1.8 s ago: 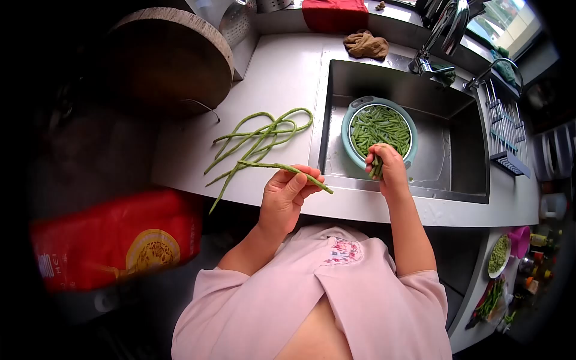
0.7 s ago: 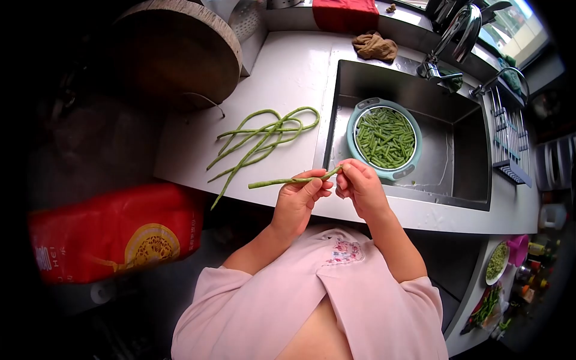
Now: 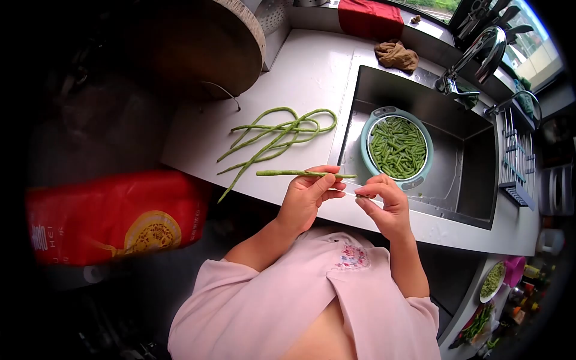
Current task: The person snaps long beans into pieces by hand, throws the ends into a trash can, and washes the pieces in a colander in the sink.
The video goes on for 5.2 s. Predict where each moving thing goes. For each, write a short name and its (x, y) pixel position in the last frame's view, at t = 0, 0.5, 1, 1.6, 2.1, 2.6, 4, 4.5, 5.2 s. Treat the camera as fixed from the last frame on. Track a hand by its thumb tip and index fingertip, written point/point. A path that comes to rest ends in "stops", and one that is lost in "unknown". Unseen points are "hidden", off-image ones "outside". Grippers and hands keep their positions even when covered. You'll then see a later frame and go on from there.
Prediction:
long green bean: (306, 174) (312, 175) (321, 173) (336, 187) (325, 189) (320, 192) (319, 194) (312, 180) (325, 186)
left hand: (329, 177)/(338, 170) (336, 181)/(346, 178) (324, 173)/(333, 166) (339, 189)/(347, 181) (331, 191)/(336, 186) (324, 195)/(328, 189) (332, 197)/(331, 189) (313, 175)/(321, 178) (319, 178)/(328, 180)
right hand: (359, 203)/(360, 192) (353, 191)/(353, 178) (355, 193)/(355, 189) (384, 175)/(381, 186) (360, 203)/(367, 209) (376, 180)/(368, 178) (343, 202)/(343, 198) (348, 193)/(342, 186) (343, 193)/(344, 186)

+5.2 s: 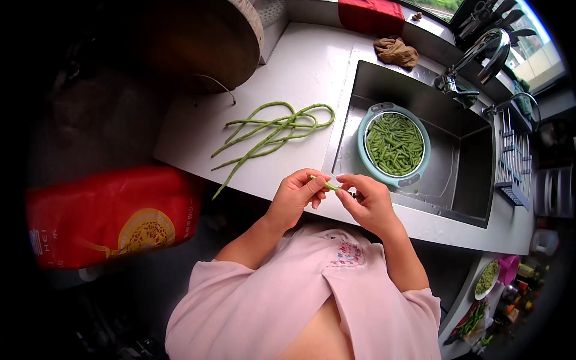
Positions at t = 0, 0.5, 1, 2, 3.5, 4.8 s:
long green bean: (324, 184) (344, 186) hidden hidden hidden hidden
left hand: (318, 176)/(326, 177) (344, 186)/(350, 176) (395, 153)/(389, 133) (305, 212)/(314, 212) (298, 234)/(303, 234) (283, 248)/(285, 247)
right hand: (342, 191)/(343, 184) (351, 183)/(349, 192) (417, 139)/(425, 135) (300, 232)/(286, 224) (302, 257)/(291, 250) (304, 219)/(305, 217)

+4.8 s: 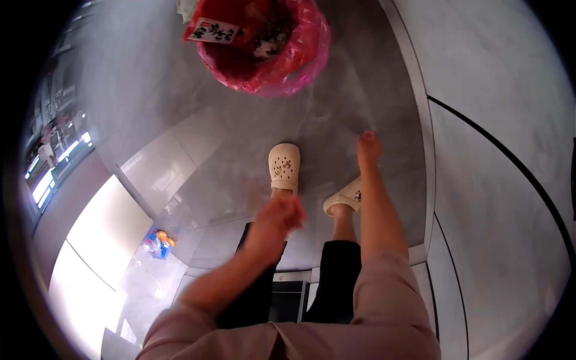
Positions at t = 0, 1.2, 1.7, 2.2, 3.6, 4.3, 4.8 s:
left hand: (290, 205)/(297, 205) (334, 238)/(340, 236) (329, 231)/(332, 219) outside unknown
right hand: (360, 135)/(363, 134) (366, 105)/(366, 104) (238, 56)/(233, 52) unknown

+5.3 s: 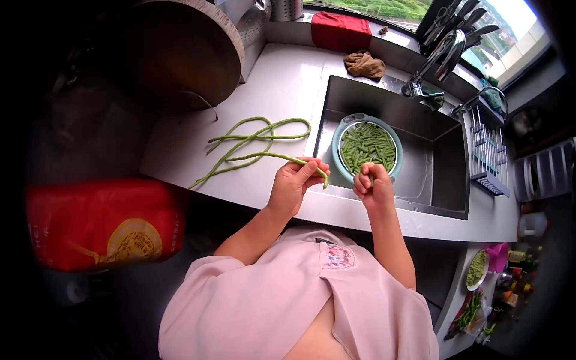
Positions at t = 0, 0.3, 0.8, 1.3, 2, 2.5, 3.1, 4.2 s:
long green bean: (283, 157) (296, 159) (297, 159) (290, 164) (297, 166) (303, 159) (319, 171) (323, 174)
left hand: (312, 163)/(318, 161) (322, 170)/(328, 168) (315, 163)/(321, 164) (320, 167)/(327, 167) (319, 166)/(325, 165) (323, 168)/(328, 169) (322, 169)/(328, 170) (326, 176)/(329, 167)
right hand: (370, 164)/(369, 172) (336, 181)/(329, 189) (360, 169)/(355, 175) (348, 169)/(346, 175) (345, 166)/(349, 170) (334, 181)/(332, 187) (339, 180)/(333, 187) (333, 186)/(329, 193)

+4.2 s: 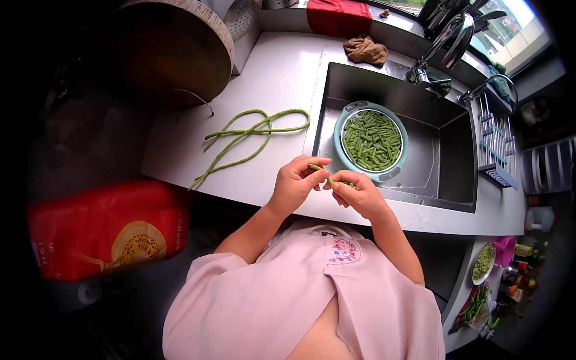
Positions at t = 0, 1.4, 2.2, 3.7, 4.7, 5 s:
long green bean: (288, 112) (272, 112) (221, 87) (282, 90) (303, 115) (256, 115)
left hand: (326, 173)/(328, 163) (244, 131)/(242, 124) (232, 124)/(230, 118) (288, 156)/(288, 141) (303, 152)/(306, 142) (309, 164)/(308, 156)
right hand: (333, 183)/(329, 190) (342, 147)/(343, 142) (323, 174)/(305, 182) (363, 149)/(357, 152) (324, 180)/(321, 187) (355, 153)/(350, 160)

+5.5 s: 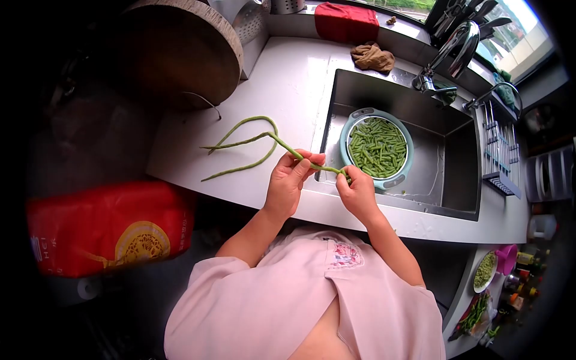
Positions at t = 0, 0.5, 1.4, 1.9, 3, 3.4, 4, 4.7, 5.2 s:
long green bean: (275, 138) (293, 139) (292, 156) (292, 153) (310, 149) (303, 159) (314, 175) (327, 175) (329, 173)
left hand: (305, 160)/(309, 155) (318, 166)/(325, 162) (318, 168)/(330, 166) (308, 158)/(317, 150) (326, 169)/(337, 163) (322, 174)/(336, 170) (322, 180)/(338, 176) (323, 180)/(331, 174) (326, 172)/(338, 170)
right hand: (337, 176)/(334, 182) (335, 179)/(328, 187) (348, 164)/(341, 169) (338, 176)/(335, 185) (337, 186)/(328, 191) (352, 169)/(345, 174) (360, 166)/(354, 171) (347, 174)/(343, 178) (338, 188)/(329, 191)

